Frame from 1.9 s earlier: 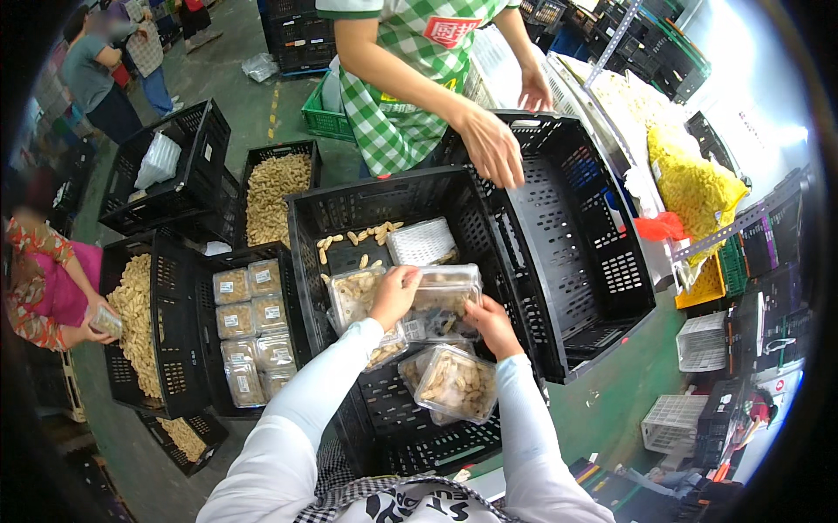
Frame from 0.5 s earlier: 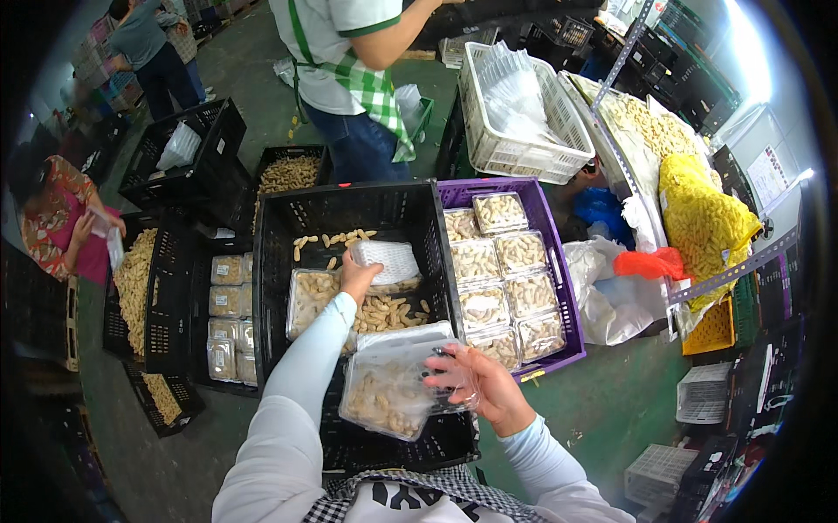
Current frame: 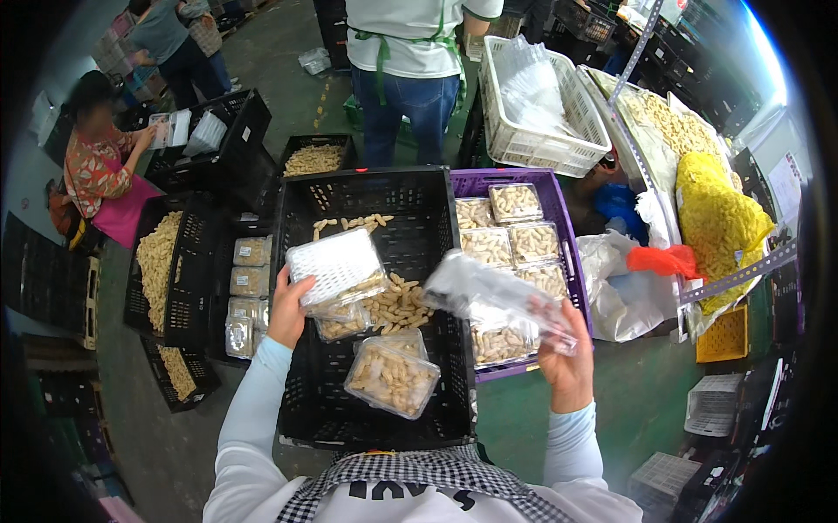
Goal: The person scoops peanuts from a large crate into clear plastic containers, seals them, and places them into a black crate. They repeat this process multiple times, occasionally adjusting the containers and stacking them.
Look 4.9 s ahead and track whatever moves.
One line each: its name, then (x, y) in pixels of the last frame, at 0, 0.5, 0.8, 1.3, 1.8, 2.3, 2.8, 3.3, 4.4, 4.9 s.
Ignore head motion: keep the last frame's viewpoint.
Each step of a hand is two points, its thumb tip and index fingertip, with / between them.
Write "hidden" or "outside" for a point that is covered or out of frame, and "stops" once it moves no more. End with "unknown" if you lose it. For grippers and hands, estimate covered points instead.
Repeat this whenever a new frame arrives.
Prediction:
clear plastic clamshell container: (491, 298) (526, 301) (517, 293) (517, 293) (517, 293) (517, 293) (517, 293) (517, 293) hidden hidden
clear container with white foam liner: (337, 271) (363, 306) (375, 319) (371, 319) (368, 310) (370, 303) (379, 298) (383, 289) (524, 291) (518, 292)
left hand: (310, 279)/(299, 260) (331, 316)/(323, 289) (346, 329)/(333, 298) (352, 342)/(327, 302) (351, 326)/(327, 294) (352, 319)/(329, 285) (366, 303)/(342, 272) (345, 297)/(351, 283) (316, 283)/(310, 274) (340, 298)/(300, 284)
right hand: (564, 304)/(547, 303) (568, 306)/(552, 302) (566, 279)/(545, 278) (401, 308)/(411, 302) (401, 301)/(412, 304) (402, 292)/(409, 301) (407, 288)/(406, 291) (409, 315)/(414, 305) (536, 307)/(558, 294) (522, 298)/(530, 286)

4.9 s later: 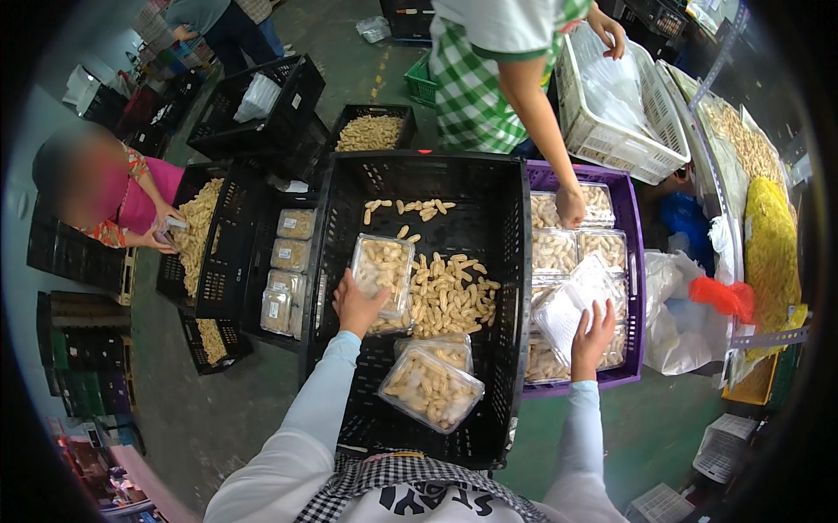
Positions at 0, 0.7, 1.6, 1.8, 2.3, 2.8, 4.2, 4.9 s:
clear plastic peanut container: (381, 272) (378, 280) (387, 284) (394, 270) (423, 352) (626, 318) (469, 314) (469, 314)
clear plastic peanut container: (390, 322) (390, 322) (390, 322) (390, 322) (390, 322) (390, 322) (389, 278) (429, 293)
left hand: (386, 290)/(343, 269) (382, 301)/(371, 301) (393, 287)/(381, 288) (386, 288)/(378, 289) (392, 294)/(398, 274) (483, 299)/(491, 271) (391, 304)/(373, 273) (406, 287)/(391, 272)
right hand: (580, 316)/(590, 304) (411, 256)/(418, 252) (437, 280)/(454, 279) (446, 290)/(450, 290) (516, 334)/(528, 303) (638, 335)/(631, 330) (421, 265)/(426, 245) (456, 297)/(476, 298)

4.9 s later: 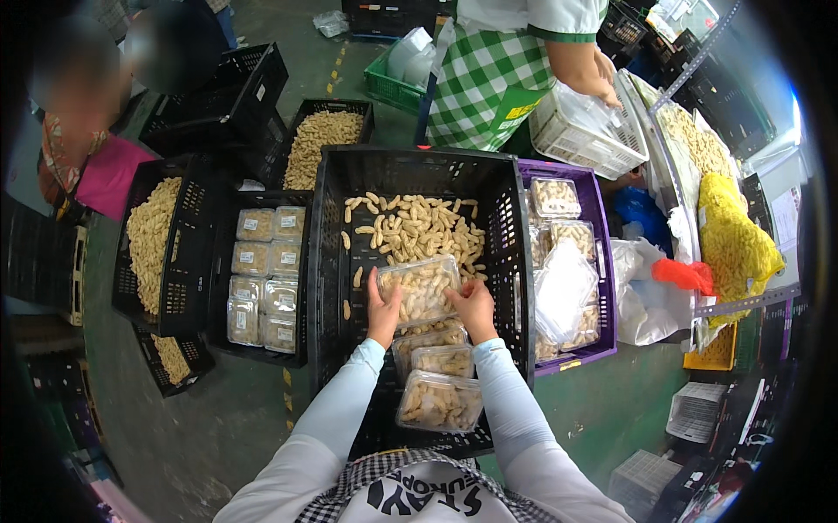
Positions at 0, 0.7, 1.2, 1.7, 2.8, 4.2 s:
clear plastic peanut container: (419, 290) (384, 297) (382, 303) (400, 281) (598, 297) (585, 309)
left hand: (398, 286)/(377, 271) (385, 292)/(357, 281) unknown
right hand: (446, 292)/(466, 292) (423, 291)/(434, 283) (418, 309)/(421, 306) (465, 253)/(450, 260) (549, 319)/(572, 304) (465, 403)/(485, 382)

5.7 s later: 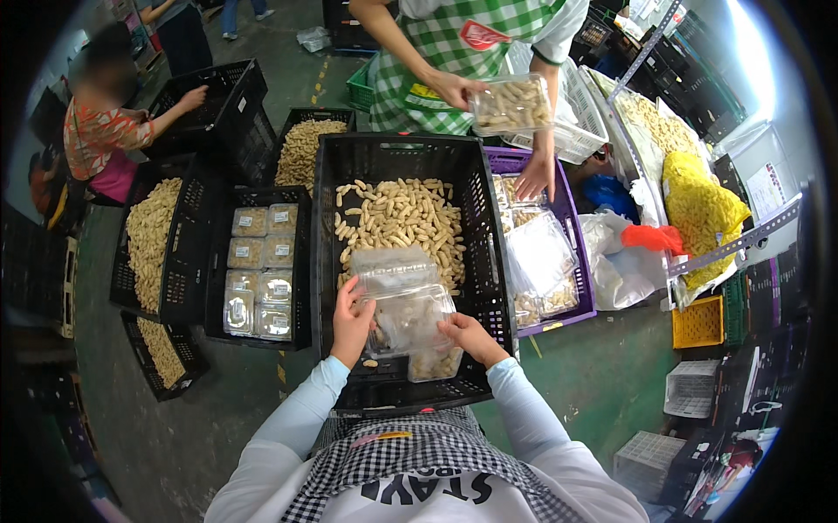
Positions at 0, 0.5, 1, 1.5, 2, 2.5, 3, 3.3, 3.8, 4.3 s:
clear plastic peanut container: (403, 307) (443, 342) (551, 280) (526, 280) (542, 267) (533, 264) (542, 269) stops
clear plastic peanut container: (435, 363) (435, 363) (435, 363) (435, 363) (435, 363) (435, 363) (450, 347) (424, 339) hidden hidden
white foam net liner: (390, 265) (394, 250) (375, 253) (456, 233) (509, 282) (511, 274) (528, 276) stops
left hand: (373, 300)/(359, 278) (397, 302)/(409, 293) (380, 274)/(390, 236) (459, 227)/(455, 211) (511, 286)/(510, 284) (421, 287)/(409, 284) (444, 353)/(446, 319) (395, 313)/(381, 300) (396, 318)/(374, 310) (398, 323)/(376, 316)
right hand: (438, 325)/(438, 329) (489, 313)/(508, 273) (567, 296)/(559, 297) (543, 300)/(543, 310) (530, 295)/(527, 279) (526, 289)/(527, 270) (451, 359)/(455, 347) (446, 342)/(452, 335) (436, 323)/(452, 328) (436, 329)/(447, 337)

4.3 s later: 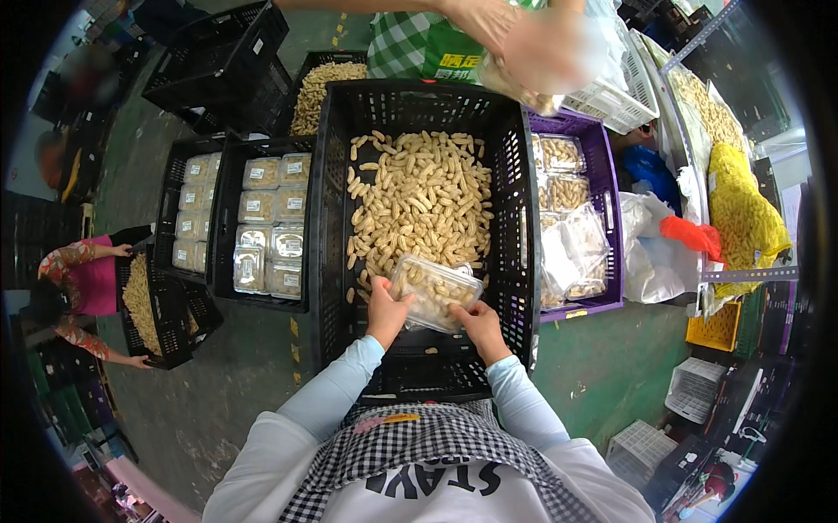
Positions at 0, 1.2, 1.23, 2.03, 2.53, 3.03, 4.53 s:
clear plastic peanut container: (435, 290) (429, 299) (429, 300) (426, 286) (424, 267) (495, 316) (573, 248)
left hand: (411, 296)/(387, 287) (410, 306)/(394, 304) (410, 306)/(393, 304) (394, 284)/(382, 290) (394, 298)/(386, 294) (452, 306)/(453, 270) (414, 297)/(400, 302)
right hand: (451, 305)/(463, 314) (453, 306)/(457, 311) (454, 306)/(459, 311) (460, 290)/(456, 296) (474, 291)/(480, 270) (556, 292)/(575, 269) (457, 298)/(466, 283)

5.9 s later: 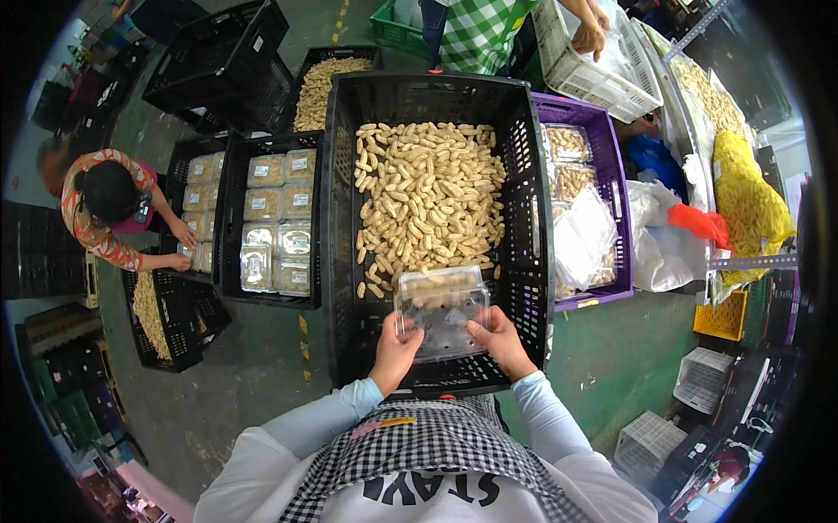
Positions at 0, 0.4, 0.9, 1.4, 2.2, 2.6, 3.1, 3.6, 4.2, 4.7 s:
clear plastic peanut container: (443, 311) (451, 329) (483, 274) (643, 243) (614, 238) (642, 214) (683, 134) (617, 147) (425, 509) hidden
left hand: (423, 330)/(405, 314) (420, 336)/(413, 330) (422, 270)/(423, 250) (589, 227)/(565, 190) (564, 226)/(554, 199) (574, 212)/(563, 183) (393, 275)/(379, 257) (425, 312)/(423, 297) outside unknown
right hand: (469, 324)/(475, 324) (481, 341)/(488, 320) (572, 279)/(543, 278) (612, 260)/(634, 243) (552, 272)/(565, 276) (583, 255)/(587, 252) (606, 185)/(605, 183) (571, 181)/(574, 184) (605, 232)/(610, 224) (305, 400)/(298, 393)

